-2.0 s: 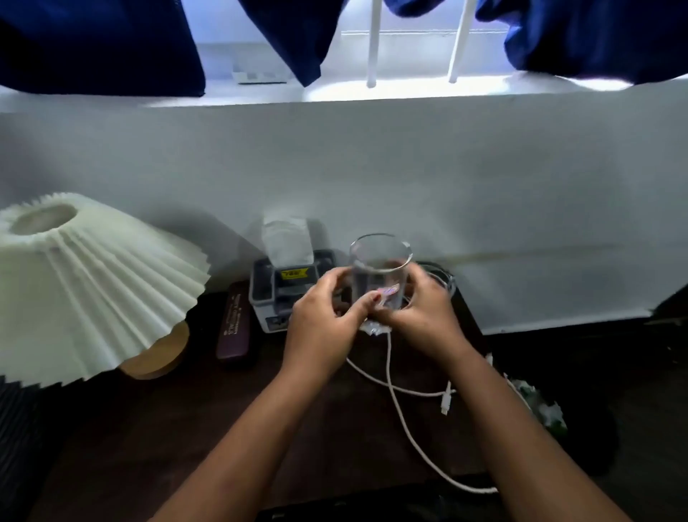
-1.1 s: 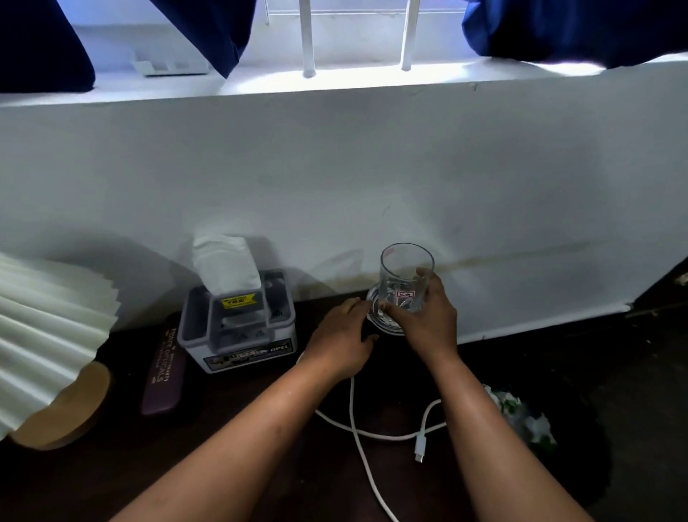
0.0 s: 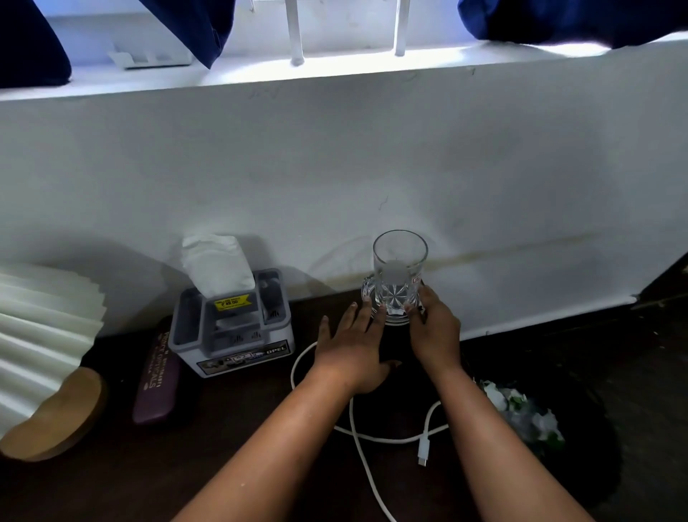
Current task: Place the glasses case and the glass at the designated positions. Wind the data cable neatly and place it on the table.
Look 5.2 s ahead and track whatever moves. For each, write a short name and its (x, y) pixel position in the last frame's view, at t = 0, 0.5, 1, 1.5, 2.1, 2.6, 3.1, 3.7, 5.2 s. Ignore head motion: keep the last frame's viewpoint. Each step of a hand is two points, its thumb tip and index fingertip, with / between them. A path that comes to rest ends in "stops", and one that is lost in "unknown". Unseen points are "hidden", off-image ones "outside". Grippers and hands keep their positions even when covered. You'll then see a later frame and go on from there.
white data cable: (360, 437) (360, 437) (382, 443) (384, 446) outside (228, 481) (181, 444) (142, 500) (158, 485)
left hand: (397, 357)/(384, 299) (396, 394)/(376, 332) outside/(332, 469) (323, 517)/(309, 432) (216, 441)/(235, 438) (119, 438)/(116, 414) outside/(61, 385) outside (129, 473)/(115, 518)
right hand: (411, 305)/(413, 280) (421, 310)/(453, 290) (421, 472)/(416, 420) (420, 445)/(416, 428) outside/(190, 463) (293, 395)/(282, 397) (210, 434)/(244, 410) outside outside/(161, 494)

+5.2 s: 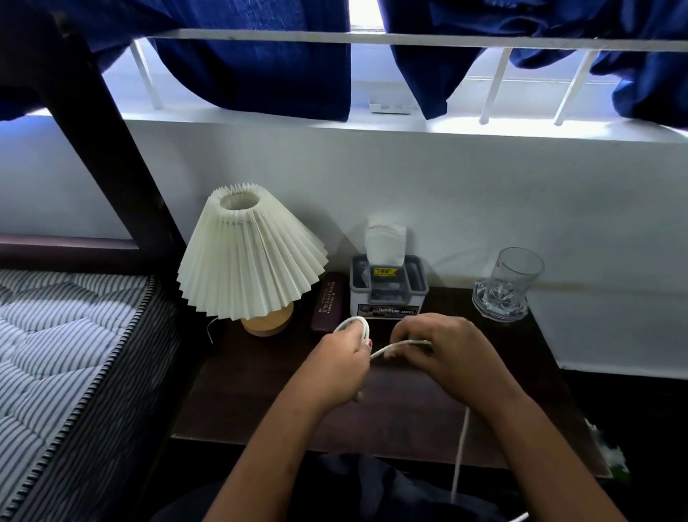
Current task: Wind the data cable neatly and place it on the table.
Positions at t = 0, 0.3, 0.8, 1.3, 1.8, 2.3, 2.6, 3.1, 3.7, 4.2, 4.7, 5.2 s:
white data cable: (373, 350) (391, 343) (325, 303) (362, 318) (378, 319) (323, 301) (371, 332) (385, 362) (372, 348) (372, 348) (381, 351) (384, 342)
left hand: (368, 335)/(363, 353) (385, 345)/(414, 348) (319, 272)/(323, 246) (374, 326)/(384, 307) (368, 286)/(413, 285) (322, 277)/(334, 273) (374, 328)/(383, 349) (385, 317)/(405, 365) (364, 294)/(368, 336) (358, 287)/(371, 317) (366, 290)/(385, 314) (372, 286)/(395, 305)
right hand: (386, 350)/(394, 345) (415, 317)/(418, 321) (345, 368)/(364, 375) (401, 321)/(408, 314) (399, 325)/(393, 323) (335, 363)/(344, 360) (368, 342)/(370, 339) (393, 317)/(390, 315) (378, 337)/(366, 315) (378, 333)/(373, 334) (385, 314)/(395, 315) (395, 305)/(401, 314)

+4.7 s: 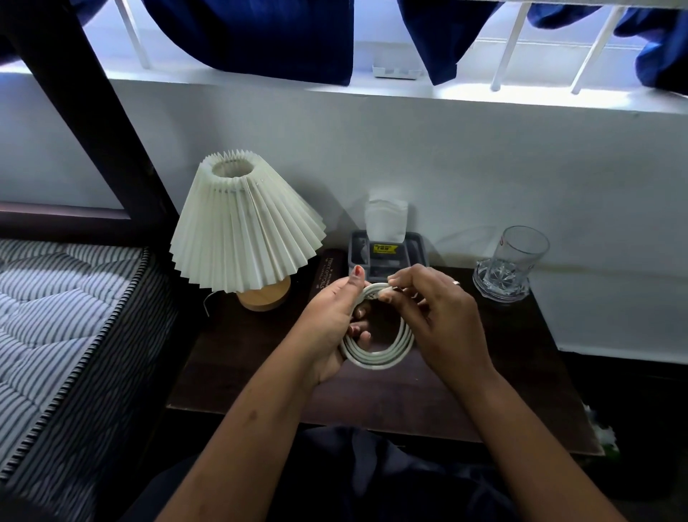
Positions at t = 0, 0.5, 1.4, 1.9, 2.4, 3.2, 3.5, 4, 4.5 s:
white data cable: (377, 326) (381, 316) (387, 305) (398, 299) (386, 286) (392, 318) (384, 317) stops
left hand: (364, 264)/(383, 288) (370, 259)/(393, 279) (385, 266)/(407, 277) (381, 260)/(402, 278) (361, 248)/(384, 273) (382, 273)/(396, 300) (369, 275)/(390, 293) (378, 279)/(375, 311) (366, 289)/(379, 299)
right hand: (383, 288)/(393, 290) (394, 279)/(400, 288) (427, 259)/(433, 278) (458, 255)/(461, 270) (421, 272)/(419, 270) (413, 271)/(394, 277) (394, 278)/(386, 262) (393, 295)/(379, 280) (388, 293)/(388, 266)

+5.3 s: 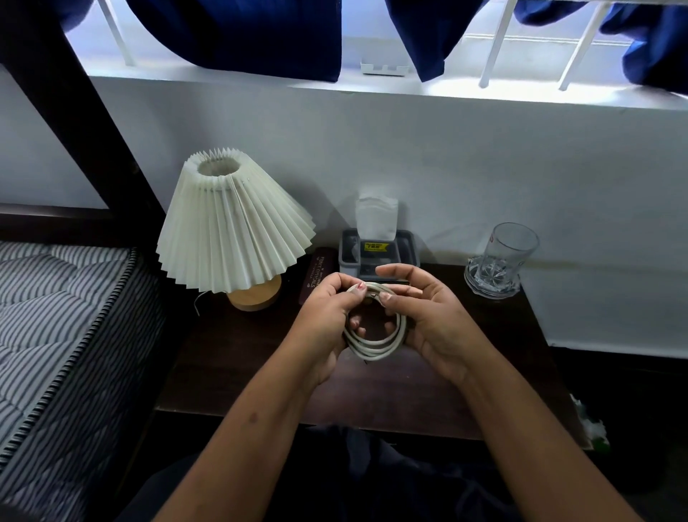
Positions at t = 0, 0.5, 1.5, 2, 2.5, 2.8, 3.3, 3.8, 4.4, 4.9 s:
white data cable: (374, 322) (377, 319) (375, 308) (432, 302) (439, 294) (437, 295) (439, 296) (444, 281) stops
left hand: (365, 287)/(368, 291) (368, 287)/(373, 287) (353, 284)/(366, 275) (415, 289)/(408, 291) (424, 297)/(424, 298) (429, 305)/(420, 291) (436, 319)/(424, 289) (436, 301)/(426, 269) (439, 303)/(433, 273) (422, 324)/(418, 291)
right hand: (377, 299)/(374, 274) (375, 295)/(383, 282) (388, 291)/(376, 290) (449, 297)/(447, 287) (458, 314)/(455, 293) (452, 321)/(447, 295) (440, 319)/(450, 296) (446, 304)/(459, 279) (451, 296)/(462, 273) (441, 317)/(449, 289)

